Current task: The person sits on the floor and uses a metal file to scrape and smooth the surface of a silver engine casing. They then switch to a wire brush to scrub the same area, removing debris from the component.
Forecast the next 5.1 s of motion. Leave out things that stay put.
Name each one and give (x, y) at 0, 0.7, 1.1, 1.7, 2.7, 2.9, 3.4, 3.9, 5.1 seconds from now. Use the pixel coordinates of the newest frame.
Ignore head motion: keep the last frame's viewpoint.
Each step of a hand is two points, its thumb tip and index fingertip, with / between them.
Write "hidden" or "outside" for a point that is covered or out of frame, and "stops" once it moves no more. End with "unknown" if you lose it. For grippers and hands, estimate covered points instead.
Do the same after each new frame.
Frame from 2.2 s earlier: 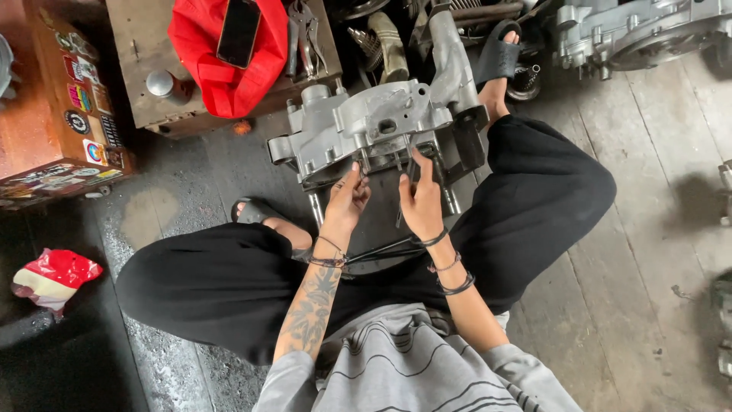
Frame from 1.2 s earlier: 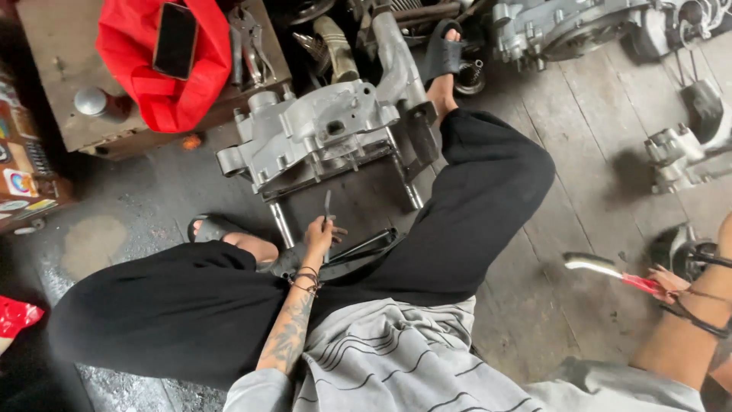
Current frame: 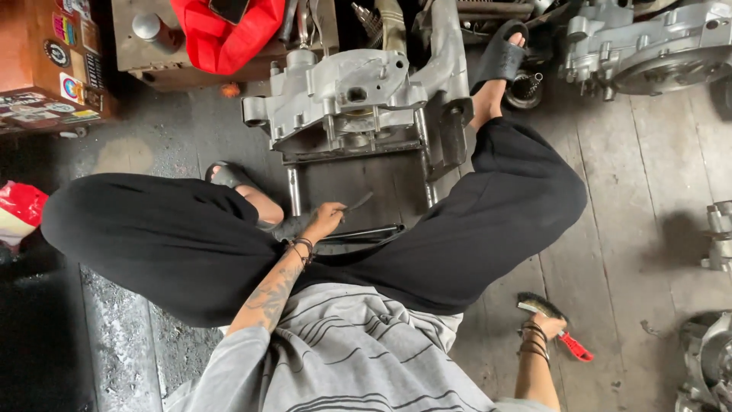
thin metal file: (350, 207) (562, 265) (611, 312) (593, 296) (375, 197) (349, 186) (336, 186) (322, 186) (322, 186)
red-handled wire brush: (556, 324) (550, 322) (553, 332) (527, 335) (622, 209) (452, 127) (378, 82) (396, 89) (372, 94)
left hand: (342, 212)/(346, 207) (532, 267)/(525, 280) (581, 324)/(584, 317) (559, 302)/(566, 301) (342, 199)/(351, 185) (345, 195)/(349, 189) (337, 193)/(340, 182) (359, 217)/(342, 217) (300, 64)/(294, 22)
right hand: (543, 315)/(562, 316) (551, 322)/(568, 327) (556, 333)/(580, 333) (509, 344)/(533, 348) (616, 203)/(592, 218) (447, 137)/(454, 149) (379, 90)/(392, 88) (398, 106)/(416, 106) (387, 138)/(378, 101)

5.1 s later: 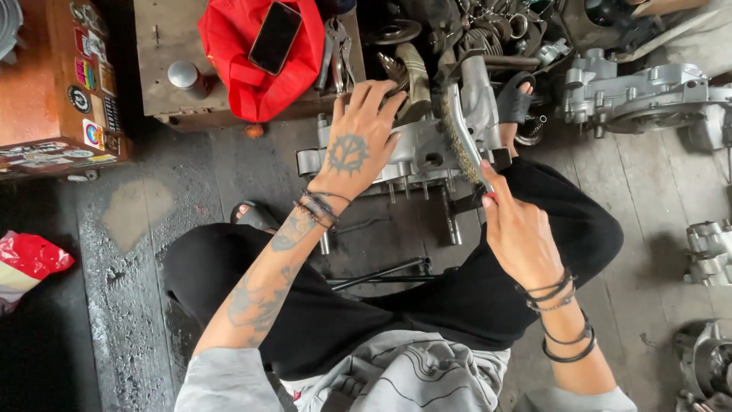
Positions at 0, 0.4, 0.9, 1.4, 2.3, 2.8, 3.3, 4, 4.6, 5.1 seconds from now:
red-handled wire brush: (475, 162) (475, 173) (469, 143) (463, 127) (474, 158) (482, 97) (482, 115) (498, 115) (480, 125) (468, 131)
left hand: (397, 132)/(401, 98) (387, 172)/(399, 119) (392, 172)/(400, 119) (387, 174)/(399, 119) (372, 148)/(366, 100) (342, 127)/(339, 95) (338, 132)/(338, 109) (301, 119)/(321, 118) (283, 156)/(282, 142) (290, 159)/(288, 152)
right hand: (490, 201)/(479, 168) (484, 214)/(476, 179) (476, 190)/(470, 157) (471, 169)/(467, 138) (499, 184)/(509, 158) (503, 73)/(514, 64) (510, 53)/(530, 76) (516, 65)/(545, 87) (515, 76)/(526, 100) (483, 77)/(504, 98)

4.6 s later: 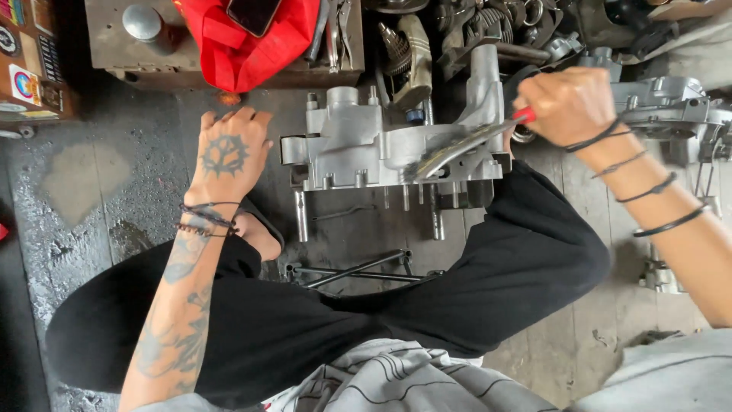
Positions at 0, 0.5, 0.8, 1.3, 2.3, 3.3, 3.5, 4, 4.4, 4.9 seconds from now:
red-handled wire brush: (489, 134) (475, 139) (524, 119) (555, 97) (509, 166) (522, 199) (513, 200) (469, 224) (469, 229) (476, 239)
left hand: (267, 145)/(267, 129) (275, 148)/(273, 140) (273, 151)/(276, 143) (288, 152)/(282, 140) (429, 198)/(448, 137) (367, 156)/(369, 112) (366, 157)/(369, 110) (366, 161)/(367, 115) (367, 161)/(368, 118) (359, 160)/(361, 114)
right hand: (536, 86)/(543, 115) (502, 83)/(521, 109) (558, 73)/(575, 96) (613, 81)/(617, 93) (497, 203)/(512, 215) (501, 230)/(502, 220) (487, 239)/(484, 223) (438, 262)/(441, 262) (448, 266)/(444, 262) (444, 268)/(447, 263)

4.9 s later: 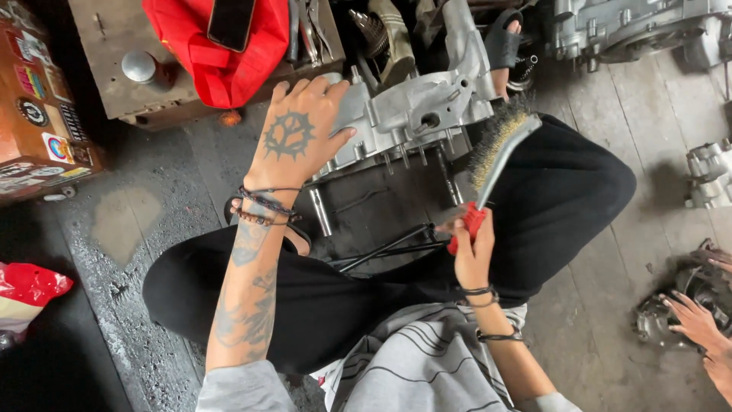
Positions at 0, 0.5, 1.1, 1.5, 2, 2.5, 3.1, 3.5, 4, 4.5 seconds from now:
red-handled wire brush: (486, 185) (522, 167) (504, 123) (485, 129) (491, 128) (503, 129) (506, 128) (482, 137) (512, 122) (523, 128)
left hand: (354, 133)/(346, 88) (352, 132)/(342, 90) (339, 138)/(335, 98) (340, 141)/(336, 101) (337, 138)/(329, 102) (339, 145)/(332, 107) (333, 148)/(327, 106) stops
right hand: (462, 221)/(464, 215) (548, 156)/(564, 162) (543, 105)/(546, 111) (530, 95)/(539, 113) (530, 109)/(537, 111) (544, 119)/(552, 119) (543, 116)/(549, 120) (530, 124)/(535, 127) (569, 104)/(572, 109) (556, 98)/(568, 121)

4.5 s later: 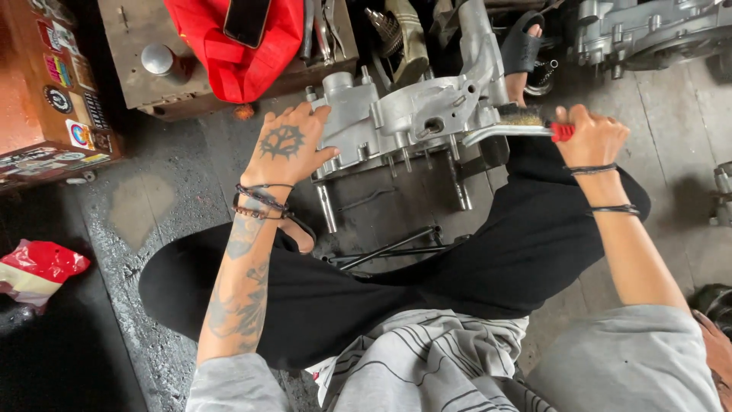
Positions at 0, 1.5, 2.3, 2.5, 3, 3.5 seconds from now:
red-handled wire brush: (532, 130) (505, 144) (503, 129) (561, 120) (582, 135) (422, 157)
left hand: (336, 149)/(326, 108) (328, 149)/(320, 111) (338, 147)/(327, 107) (334, 149)/(323, 108) (367, 161)/(346, 144) (395, 210)/(381, 182)
right hand: (568, 100)/(580, 125) (542, 139)/(542, 135) (545, 110)/(549, 117) (582, 131)/(595, 136) (580, 198)/(590, 169) (384, 259)/(422, 208)

